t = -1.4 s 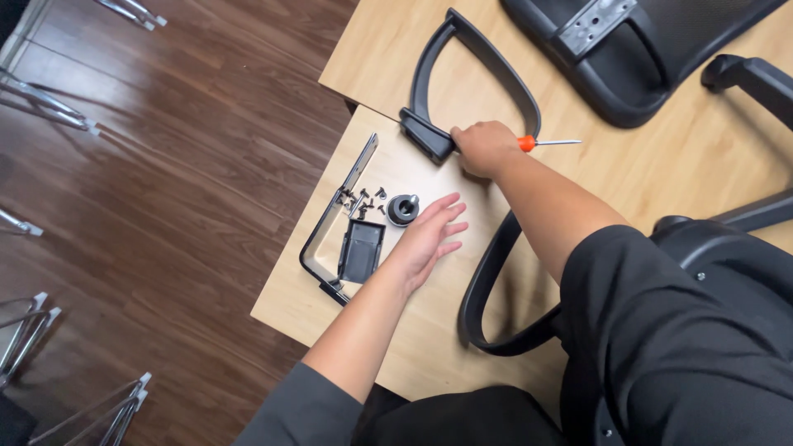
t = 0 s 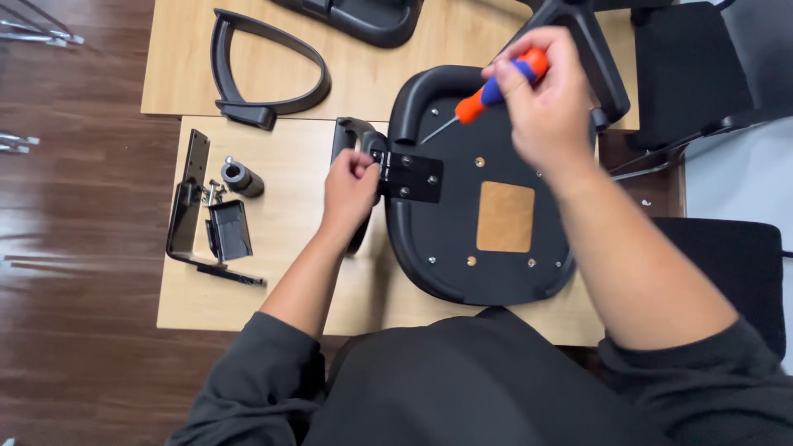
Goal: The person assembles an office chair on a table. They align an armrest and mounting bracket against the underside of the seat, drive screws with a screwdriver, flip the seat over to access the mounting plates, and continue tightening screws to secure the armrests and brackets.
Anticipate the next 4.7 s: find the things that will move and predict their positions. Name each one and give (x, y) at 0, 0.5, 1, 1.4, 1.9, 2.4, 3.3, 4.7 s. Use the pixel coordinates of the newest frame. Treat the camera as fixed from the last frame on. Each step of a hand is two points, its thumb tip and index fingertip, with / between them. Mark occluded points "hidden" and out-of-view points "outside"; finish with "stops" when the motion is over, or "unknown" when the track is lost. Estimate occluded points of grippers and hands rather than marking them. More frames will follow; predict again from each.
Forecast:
orange and blue screwdriver: (484, 98) (452, 143) (439, 150) (418, 162) (428, 152) (418, 148) (423, 156) (417, 149)
left hand: (375, 165)/(370, 165) (382, 192)/(403, 210) (381, 185)/(408, 205) (392, 190)/(405, 193) (395, 190)/(408, 197) (380, 197)/(365, 215) (386, 172)/(373, 147) (395, 177)/(379, 150)
right hand: (498, 65)/(513, 54) (456, 118)/(469, 111) (440, 127)/(459, 117) (415, 155)/(431, 139) (424, 130)/(445, 118) (414, 137)/(434, 127) (434, 125)/(448, 133) (426, 157)/(423, 126)

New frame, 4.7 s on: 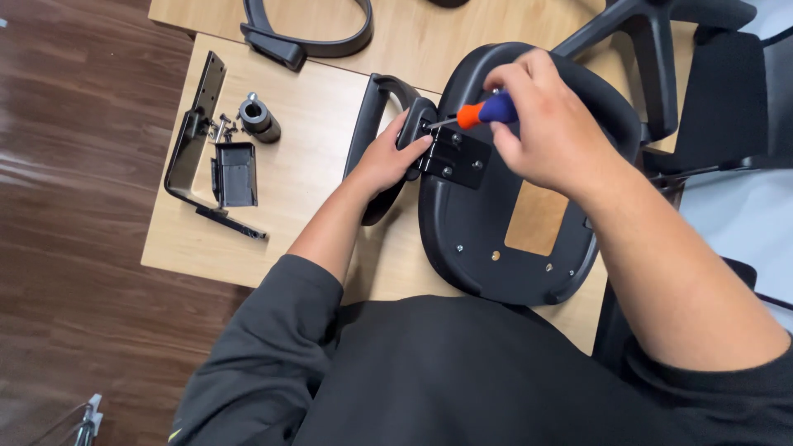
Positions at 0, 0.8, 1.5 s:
right hand: (488, 124)/(493, 88) (517, 117)/(510, 80) (510, 113)/(512, 82)

